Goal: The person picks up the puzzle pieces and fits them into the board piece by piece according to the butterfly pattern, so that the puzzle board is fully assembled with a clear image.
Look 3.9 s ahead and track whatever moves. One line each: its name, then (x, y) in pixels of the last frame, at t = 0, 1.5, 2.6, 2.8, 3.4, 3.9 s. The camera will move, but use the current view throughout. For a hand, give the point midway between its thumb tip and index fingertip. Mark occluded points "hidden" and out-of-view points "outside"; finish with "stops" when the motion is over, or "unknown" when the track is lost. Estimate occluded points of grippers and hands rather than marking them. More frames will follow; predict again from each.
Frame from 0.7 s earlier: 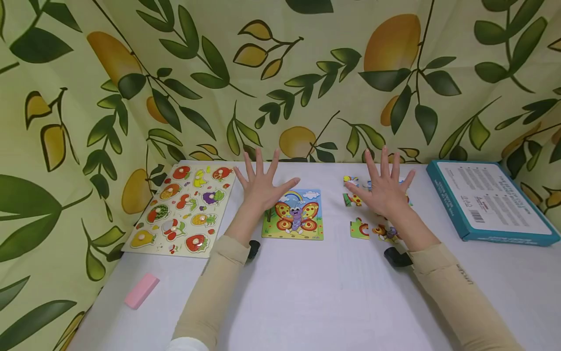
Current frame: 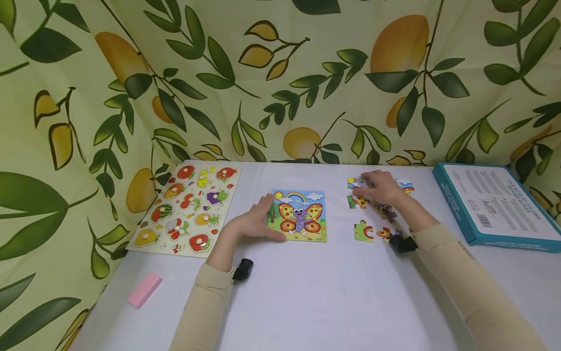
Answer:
sun corner puzzle piece: (354, 182) (290, 193) (285, 195) stops
right hand: (362, 183) (302, 187) (294, 194) stops

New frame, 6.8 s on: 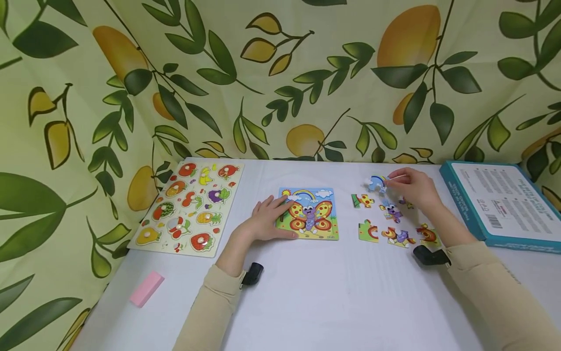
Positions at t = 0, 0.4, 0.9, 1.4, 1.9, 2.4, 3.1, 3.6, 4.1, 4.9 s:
rainbow puzzle piece: (376, 184) (335, 189) (305, 197) stops
right hand: (392, 180) (351, 184) (320, 190) (316, 191) (316, 192) (316, 192) (316, 192) (315, 196) (315, 196) (319, 193)

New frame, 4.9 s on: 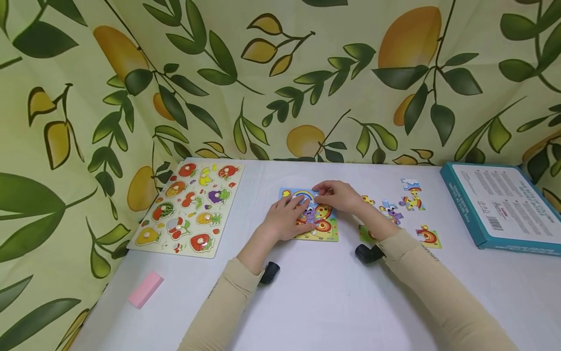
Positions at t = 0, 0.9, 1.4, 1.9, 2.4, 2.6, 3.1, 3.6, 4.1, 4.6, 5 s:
cloud corner puzzle piece: (411, 184) (411, 183) (405, 180) (334, 189) (325, 194) stops
right hand: (319, 194) (420, 185) (415, 175) (347, 184) (332, 192) stops

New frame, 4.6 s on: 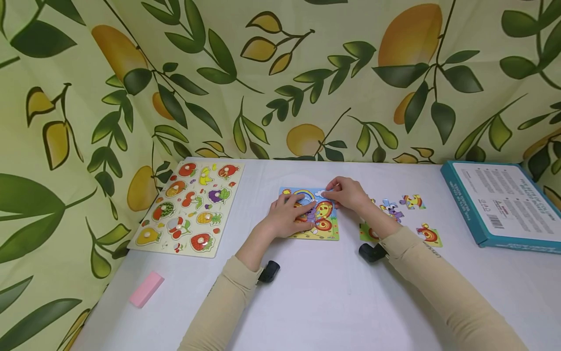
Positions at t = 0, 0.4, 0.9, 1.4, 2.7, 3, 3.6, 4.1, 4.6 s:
green-edged butterfly wing puzzle piece: (372, 201) (372, 201) (365, 200) (359, 200) (310, 204) (295, 209) stops
right hand: (329, 193) (329, 193) (330, 196) (356, 192) (321, 199) (304, 205) (299, 206) stops

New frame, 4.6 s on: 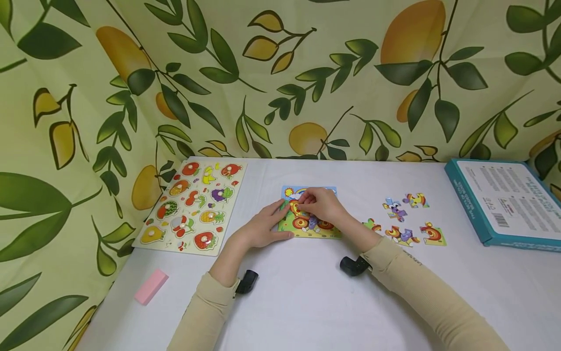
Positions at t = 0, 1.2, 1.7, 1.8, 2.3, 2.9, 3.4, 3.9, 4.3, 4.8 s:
purple butterfly head puzzle piece: (395, 210) (395, 210) (395, 210) (395, 210) (395, 209) (384, 205) (313, 207) stops
right hand: (302, 206) (300, 210) (310, 206) (323, 203) (401, 206) (388, 197) (323, 201) (318, 205) stops

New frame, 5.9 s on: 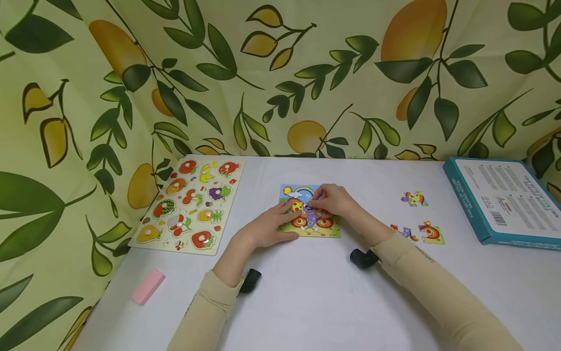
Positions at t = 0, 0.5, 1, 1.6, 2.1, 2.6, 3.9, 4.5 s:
yellow butterfly wing puzzle piece: (415, 198) (415, 198) (415, 198) (415, 198) (414, 198) (385, 193) (325, 206) (325, 206)
right hand: (315, 204) (315, 202) (316, 203) (331, 200) (423, 197) (401, 188) (335, 202) (334, 202)

